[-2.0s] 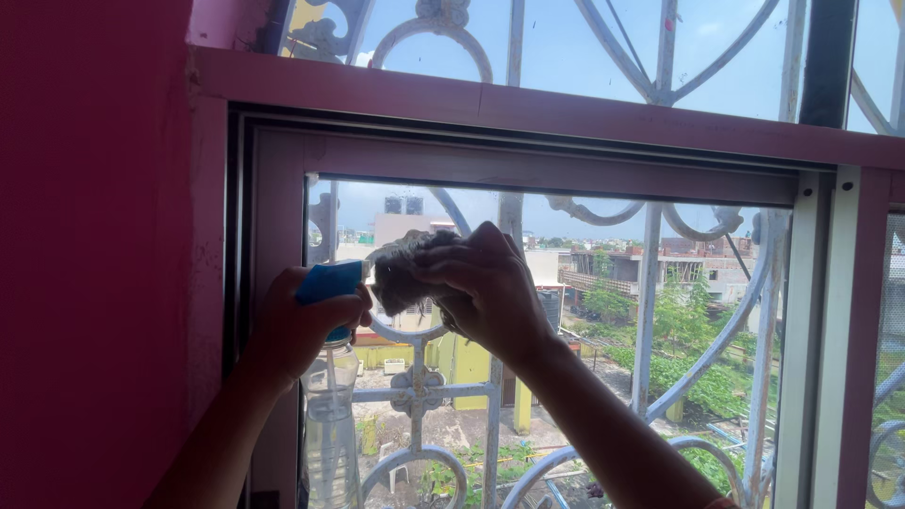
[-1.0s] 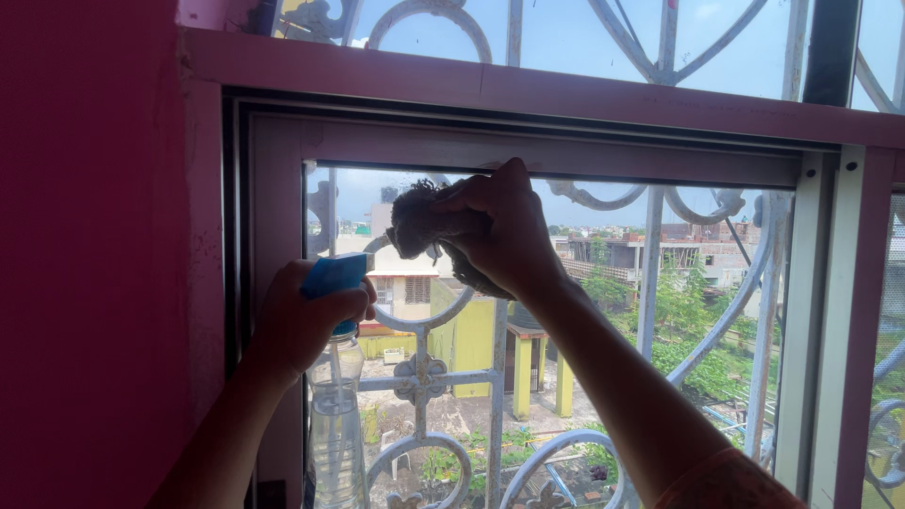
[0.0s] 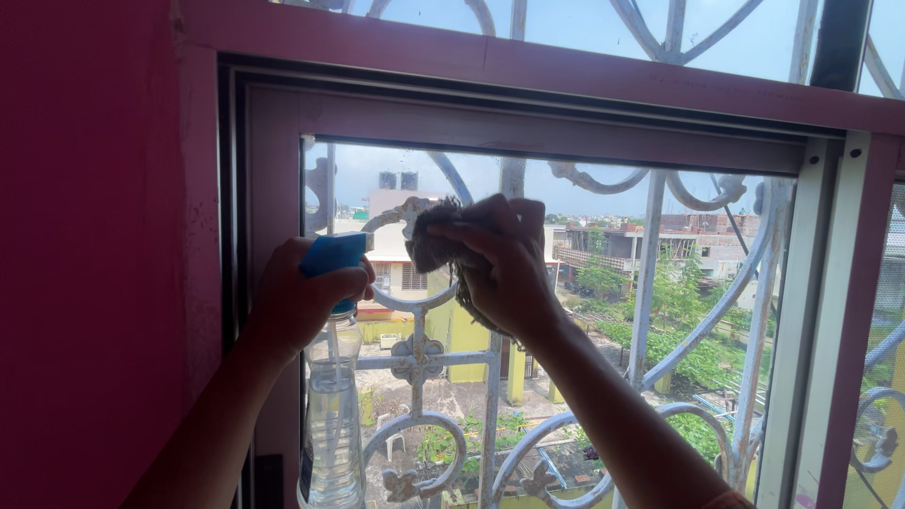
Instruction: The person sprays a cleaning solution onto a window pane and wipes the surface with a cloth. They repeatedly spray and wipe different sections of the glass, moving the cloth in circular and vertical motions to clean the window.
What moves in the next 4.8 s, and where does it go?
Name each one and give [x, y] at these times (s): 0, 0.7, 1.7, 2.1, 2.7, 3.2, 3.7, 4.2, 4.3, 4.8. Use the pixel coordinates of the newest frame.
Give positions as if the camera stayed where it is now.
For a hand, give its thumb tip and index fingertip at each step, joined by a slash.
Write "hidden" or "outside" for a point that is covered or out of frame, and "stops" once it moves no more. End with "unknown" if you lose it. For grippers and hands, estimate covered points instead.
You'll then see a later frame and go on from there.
clear spray bottle with blue nozzle: [334, 365] [335, 367] [332, 377] [333, 383] [332, 396] [332, 396] [329, 401] [331, 409] stops
gray frayed cloth: [458, 246] [465, 224] [456, 275] [463, 281] [470, 251] [452, 349] [453, 235] [446, 353] [454, 313] [447, 298]
left hand: [361, 281]/[366, 279] [363, 283]/[366, 281] [367, 297]/[365, 294] [369, 299]/[365, 296] [367, 316]/[368, 308] [371, 314]/[369, 306] [370, 320]/[371, 311] [370, 331]/[371, 322] stops
right hand: [460, 256]/[431, 228] [473, 228]/[445, 205] [450, 273]/[422, 285] [473, 295]/[441, 266] [479, 254]/[452, 238] [448, 359]/[423, 346] [462, 243]/[438, 217] [448, 362]/[418, 346] [452, 312]/[426, 312] [456, 312]/[429, 283]

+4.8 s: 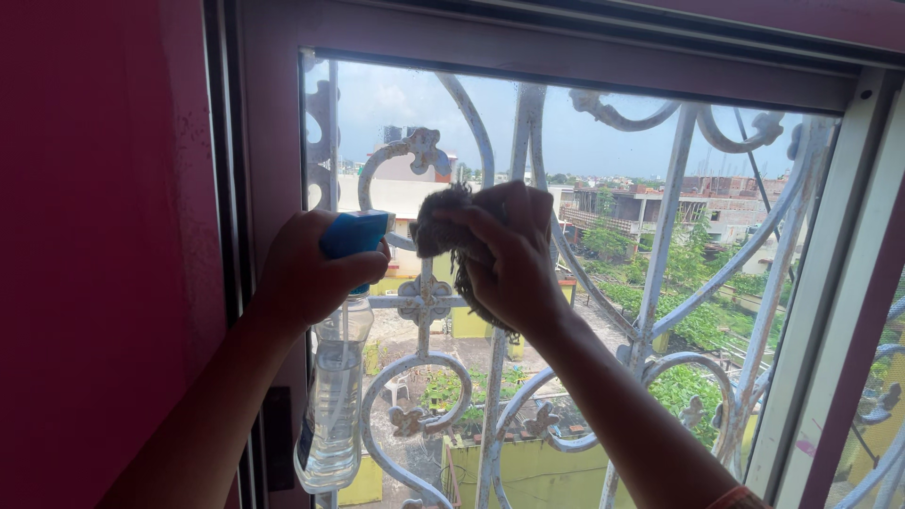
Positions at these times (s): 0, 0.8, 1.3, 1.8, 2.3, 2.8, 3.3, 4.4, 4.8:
clear spray bottle with blue nozzle: [339, 345] [340, 346] [341, 346] [340, 346] [341, 348] [343, 372] [343, 377] [348, 387] [356, 393]
gray frayed cloth: [460, 235] [448, 226] [465, 252] [461, 275] [471, 222] [456, 304] [462, 279] [461, 301] [459, 337]
left hand: [381, 266]/[377, 261] [385, 265]/[364, 268] [375, 266]/[371, 261] [378, 265]/[376, 257] [384, 267]/[366, 261] [389, 293]/[375, 283] [387, 300]/[369, 288] [396, 302]/[388, 298] [387, 311]/[393, 300]
right hand: [468, 250]/[441, 217] [453, 236]/[425, 208] [461, 253]/[436, 275] [464, 279]/[439, 261] [481, 236]/[452, 204] [460, 314]/[432, 294] [462, 286]/[439, 259] [463, 309]/[439, 281] [474, 346]/[439, 326]

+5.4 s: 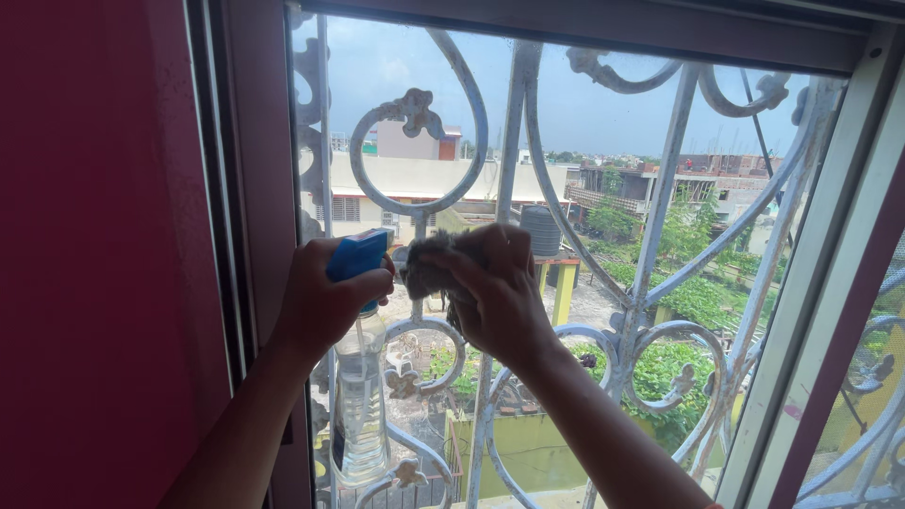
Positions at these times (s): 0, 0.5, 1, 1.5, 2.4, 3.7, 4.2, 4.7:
clear spray bottle with blue nozzle: [359, 356] [361, 364] [363, 364] [362, 367] [362, 367] [362, 388] [360, 395] [360, 398]
gray frayed cloth: [444, 269] [466, 256] [438, 294] [468, 277] [471, 245] [430, 330] [435, 264] [430, 330]
left hand: [386, 279]/[388, 271] [385, 286]/[387, 280] [383, 289]/[387, 279] [383, 291]/[387, 280] [383, 295]/[386, 285] [384, 318]/[385, 309] [388, 326]/[382, 321] [383, 328]/[384, 321]
right hand: [453, 287]/[423, 254] [476, 273]/[446, 251] [442, 305]/[411, 283] [478, 293]/[450, 271] [478, 257]/[452, 237] [440, 349]/[410, 325] [445, 281]/[419, 254] [443, 343]/[410, 329]

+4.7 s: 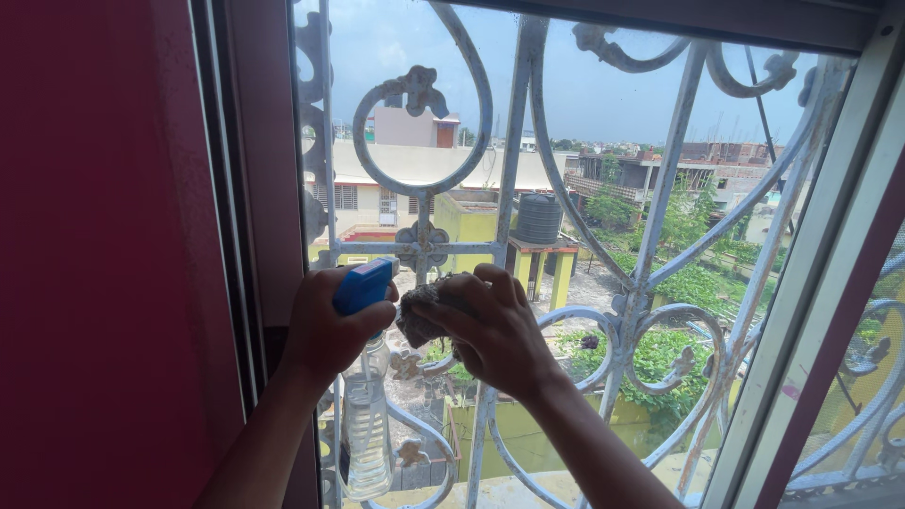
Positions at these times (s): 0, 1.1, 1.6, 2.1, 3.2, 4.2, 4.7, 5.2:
clear spray bottle with blue nozzle: [365, 378] [367, 377] [366, 378] [366, 380] [365, 396] stops
gray frayed cloth: [434, 311] [437, 263] [439, 297] [433, 317] [429, 338] [435, 328] [437, 347] [452, 287]
left hand: [388, 309]/[388, 302] [392, 309]/[386, 305] [390, 311]/[388, 302] [391, 311]/[387, 303] [389, 332]/[391, 318] stops
right hand: [447, 324]/[415, 309] [442, 279]/[424, 250] [445, 310]/[417, 287] [442, 339]/[418, 304] [433, 357]/[415, 326] [444, 339]/[412, 321] [446, 363]/[423, 337] [466, 306]/[444, 276]

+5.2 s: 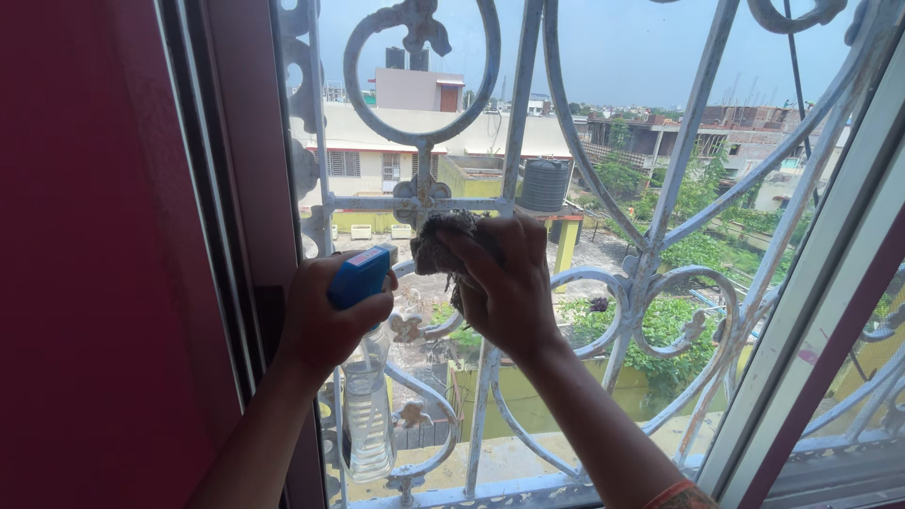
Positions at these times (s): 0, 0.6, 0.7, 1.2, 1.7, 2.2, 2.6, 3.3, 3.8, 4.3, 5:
clear spray bottle with blue nozzle: [365, 363] [363, 367] [363, 369] [363, 368] [361, 369] [359, 369] [366, 372] [367, 388] stops
gray frayed cloth: [452, 247] [459, 298] [472, 243] [433, 320] [446, 228] [428, 336] [461, 216] [444, 310] [444, 305] [444, 283] [439, 323]
left hand: [389, 301]/[389, 285] [387, 304]/[387, 293] [389, 303]/[389, 289] [388, 307]/[386, 294] [391, 305]/[389, 291] [389, 308]/[386, 292] [391, 310]/[389, 293] [380, 330]/[383, 322] [381, 331]/[383, 321] stops
right hand: [467, 267]/[444, 235] [465, 302]/[436, 289] [481, 257]/[457, 237] [428, 338]/[399, 324] [455, 245]/[425, 217] [429, 352]/[396, 344] [467, 233]/[437, 208] [444, 322]/[413, 318] [443, 322]/[420, 306] [450, 301]/[433, 283] [452, 341]/[430, 323]

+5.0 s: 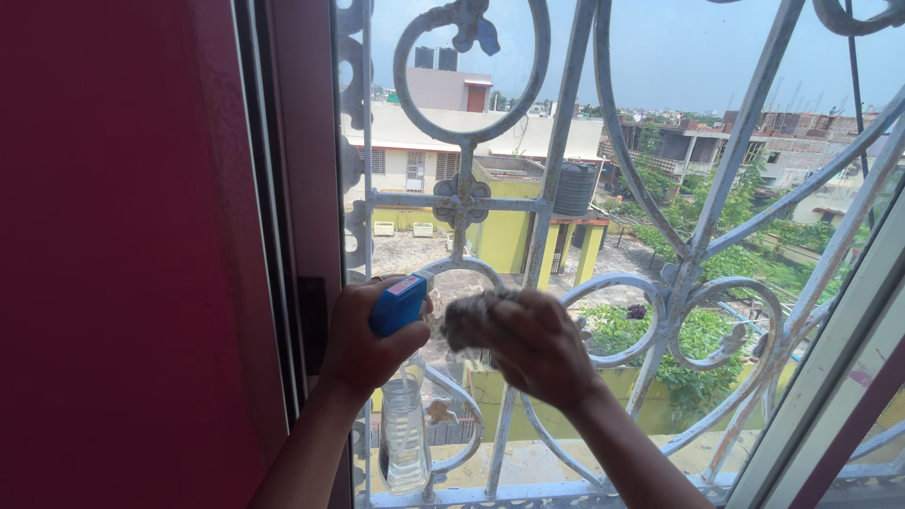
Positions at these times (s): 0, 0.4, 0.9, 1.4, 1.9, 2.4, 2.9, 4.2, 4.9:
clear spray bottle with blue nozzle: [402, 385] [402, 385] [402, 384] [405, 389] [396, 421] stops
gray frayed cloth: [477, 321] [474, 352] [481, 321] [478, 366] [476, 375] [483, 339] [482, 360] [476, 379] [474, 358]
left hand: [420, 328]/[424, 310] [420, 328]/[424, 312] [420, 332]/[424, 314] [425, 333]/[426, 313] [424, 376]/[426, 352] stops
right hand: [488, 340]/[468, 321] [480, 366]/[464, 346] [494, 340]/[477, 316] [483, 383]/[474, 360] [482, 394]/[473, 368] [491, 355]/[481, 330] [495, 383]/[477, 355] [477, 393]/[470, 372] [476, 377]/[470, 353]

